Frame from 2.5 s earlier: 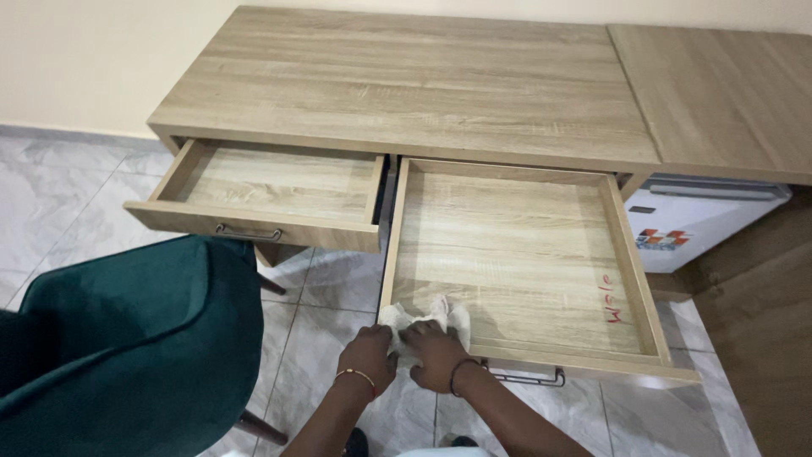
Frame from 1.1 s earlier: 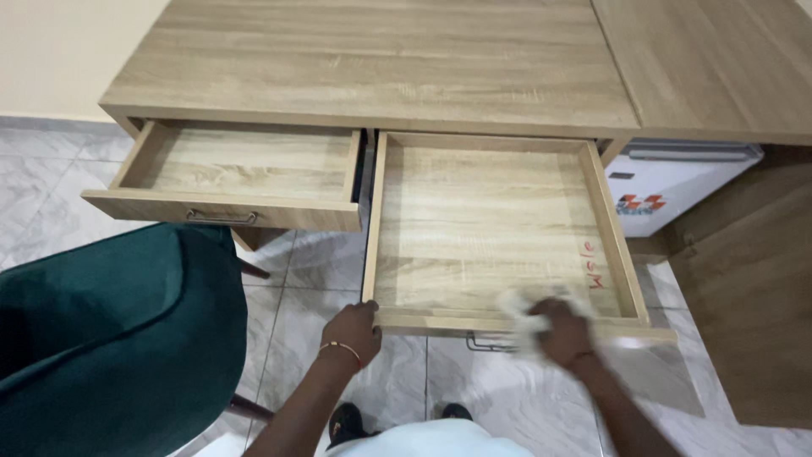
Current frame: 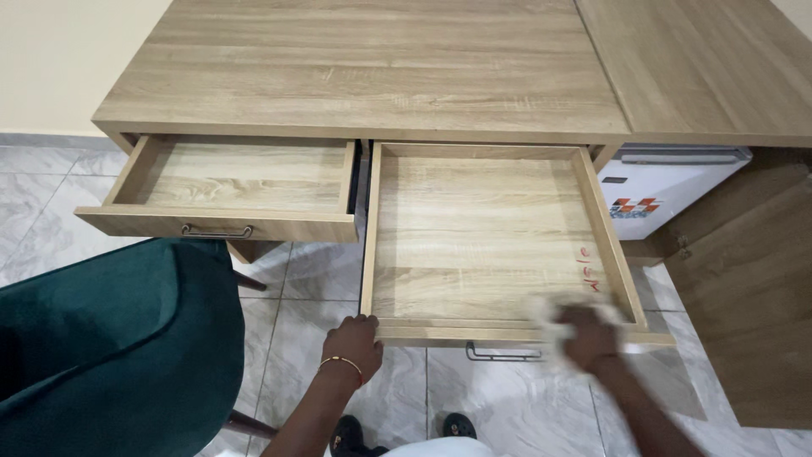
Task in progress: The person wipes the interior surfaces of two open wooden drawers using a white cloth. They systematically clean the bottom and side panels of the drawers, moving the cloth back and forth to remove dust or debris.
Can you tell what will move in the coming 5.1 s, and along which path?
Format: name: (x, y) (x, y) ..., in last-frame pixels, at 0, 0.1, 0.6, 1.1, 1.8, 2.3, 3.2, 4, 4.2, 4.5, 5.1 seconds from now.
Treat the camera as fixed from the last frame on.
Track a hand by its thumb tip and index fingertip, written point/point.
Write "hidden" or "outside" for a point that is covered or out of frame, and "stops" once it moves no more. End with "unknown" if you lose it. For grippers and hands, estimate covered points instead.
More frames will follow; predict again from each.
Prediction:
white cloth: (568, 325) (607, 328) (426, 319) (573, 328) (409, 314) (617, 327) (598, 336) (442, 320) (551, 330) (553, 329) (482, 326)
right hand: (569, 341)/(558, 316) (613, 345)/(605, 320) (428, 359)/(409, 328) (573, 337)/(563, 318) (403, 349)/(393, 326) (615, 335)/(612, 318) (589, 337)/(585, 315) (448, 341)/(435, 316) (543, 333)/(542, 313) (537, 333)/(535, 314) (485, 339)/(473, 317)

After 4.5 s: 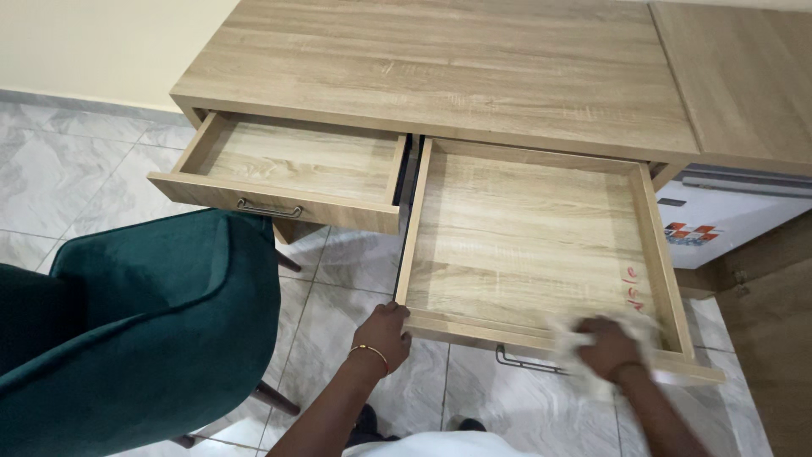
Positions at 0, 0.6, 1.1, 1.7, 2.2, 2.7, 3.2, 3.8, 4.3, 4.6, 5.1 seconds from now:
white cloth: (593, 347) (518, 334) (572, 340) (477, 319) (611, 343) (417, 292) (570, 337) (471, 317) (522, 334) (645, 343) (464, 315)
left hand: (407, 336)/(406, 315) (409, 335)/(408, 316) (409, 334)/(408, 314) (409, 334)/(408, 315) (405, 333)/(403, 314) (396, 311)/(384, 297) (390, 333)/(387, 315) stops
right hand: (575, 349)/(574, 329) (520, 348)/(509, 324) (565, 347)/(562, 327) (477, 342)/(465, 316) (603, 349)/(603, 332) (411, 338)/(397, 309) (569, 348)/(564, 326) (472, 346)/(459, 321) (527, 349)/(515, 330) (636, 354)/(636, 338) (460, 339)/(449, 320)

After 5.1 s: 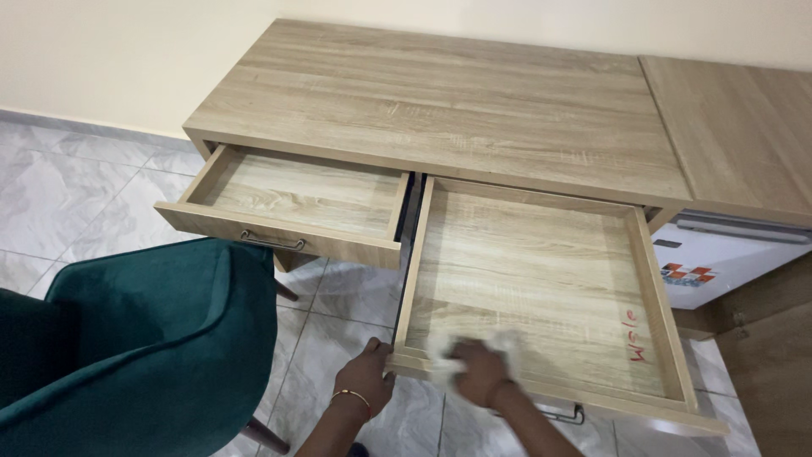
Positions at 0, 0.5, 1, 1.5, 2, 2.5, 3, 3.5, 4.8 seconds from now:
white cloth: (463, 354) (543, 377) (568, 385) (457, 353) (683, 396) (426, 342) (632, 397) (489, 370) (434, 354)
right hand: (459, 380)/(448, 358) (534, 398)/(532, 366) (560, 393)/(556, 371) (463, 390)/(446, 356) (666, 417)/(668, 394) (418, 393)/(403, 356) (630, 411)/(627, 381) (482, 394)/(470, 357) (430, 389)/(418, 357)

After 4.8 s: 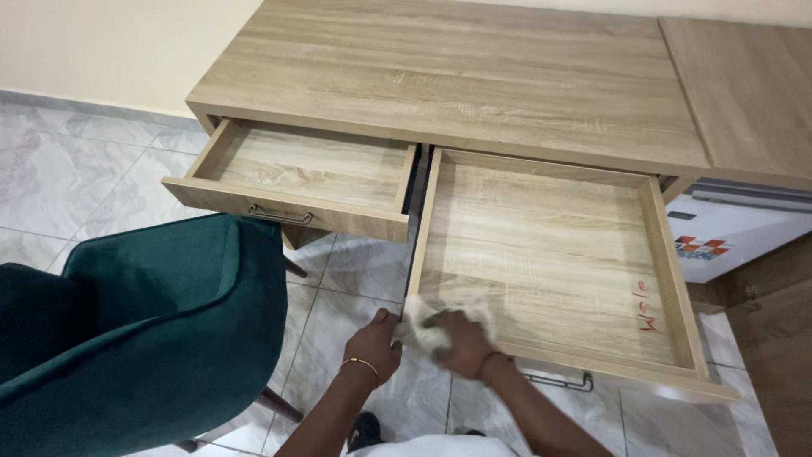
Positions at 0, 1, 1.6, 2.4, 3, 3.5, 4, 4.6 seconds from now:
white cloth: (441, 325) (496, 341) (613, 364) (455, 329) (669, 371) (440, 327) (669, 364) (477, 330)
left hand: (398, 345)/(399, 322) (395, 345)/(396, 325) (398, 345)/(399, 324) (402, 349)/(402, 329) (400, 348)/(400, 327) (399, 347)/(398, 324) (396, 349)/(396, 324) (408, 415)/(393, 382)
right hand: (438, 359)/(426, 328) (487, 362)/(478, 334) (604, 373)/(598, 343) (451, 363)/(436, 332) (651, 380)/(650, 355) (439, 367)/(425, 327) (656, 395)/(659, 363) (486, 358)/(462, 332)

